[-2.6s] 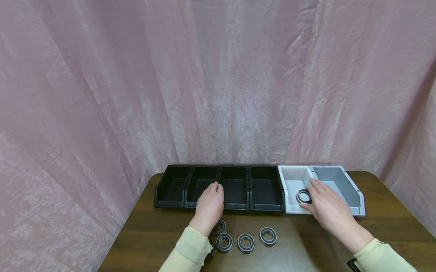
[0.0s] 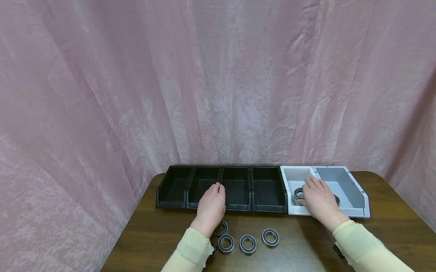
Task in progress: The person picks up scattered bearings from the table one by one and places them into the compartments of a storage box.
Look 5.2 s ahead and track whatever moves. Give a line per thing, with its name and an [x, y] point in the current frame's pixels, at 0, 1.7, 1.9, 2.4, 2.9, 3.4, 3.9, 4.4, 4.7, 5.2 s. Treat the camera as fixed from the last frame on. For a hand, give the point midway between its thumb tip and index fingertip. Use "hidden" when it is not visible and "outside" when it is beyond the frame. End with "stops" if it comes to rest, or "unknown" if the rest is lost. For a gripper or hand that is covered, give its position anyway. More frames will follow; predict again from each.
right hand: [298, 195] [298, 199] [299, 199] [299, 200] [299, 200] [295, 194] [293, 194] [291, 198] [289, 202] [289, 204]

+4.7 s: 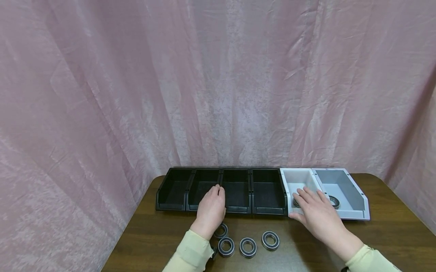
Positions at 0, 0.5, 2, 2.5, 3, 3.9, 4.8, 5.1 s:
right hand: [289, 205] [288, 207] [284, 216] [283, 219] [274, 232] [268, 244] stops

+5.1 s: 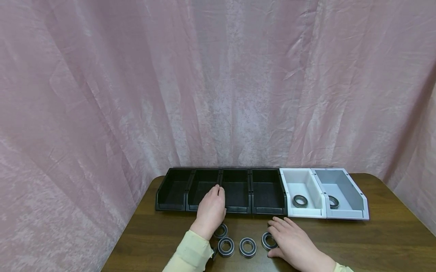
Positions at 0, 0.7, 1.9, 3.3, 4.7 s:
metal ball bearing: [270, 240] [271, 242] [273, 241] [274, 236] [278, 208]
right hand: [265, 243] [268, 246] [269, 242] [269, 237] [273, 208]

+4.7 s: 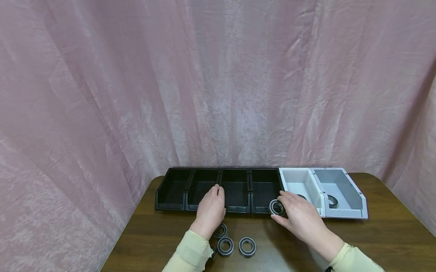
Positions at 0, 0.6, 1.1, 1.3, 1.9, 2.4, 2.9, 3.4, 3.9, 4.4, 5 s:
metal ball bearing: [277, 208] [274, 197] [272, 194] [270, 195] [270, 197] [270, 198] [267, 198] [265, 194] stops
right hand: [273, 207] [270, 196] [268, 195] [267, 195] [266, 197] [266, 198] [264, 199] stops

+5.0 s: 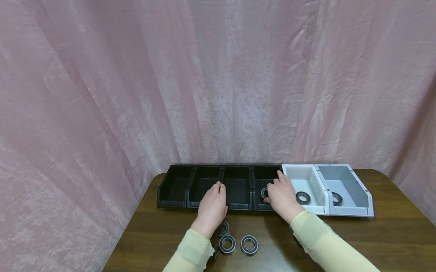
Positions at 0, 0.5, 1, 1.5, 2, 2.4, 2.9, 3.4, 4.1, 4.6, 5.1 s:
left hand: [223, 195] [223, 195] [223, 195] [224, 195] [223, 195] [223, 195] [223, 195] [223, 195] [223, 196] [223, 197] [230, 203]
right hand: [266, 194] [265, 195] [266, 197] [265, 196] [264, 190] [268, 191] [274, 195] [277, 200] [276, 204] stops

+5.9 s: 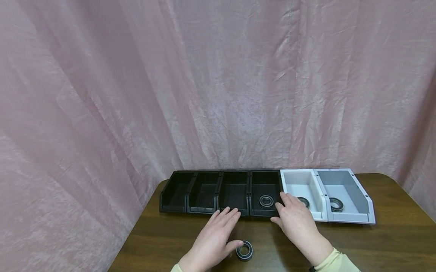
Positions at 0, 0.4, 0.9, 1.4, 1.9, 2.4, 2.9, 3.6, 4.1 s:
left hand: [240, 226] [243, 236] [246, 247] [246, 250] unknown

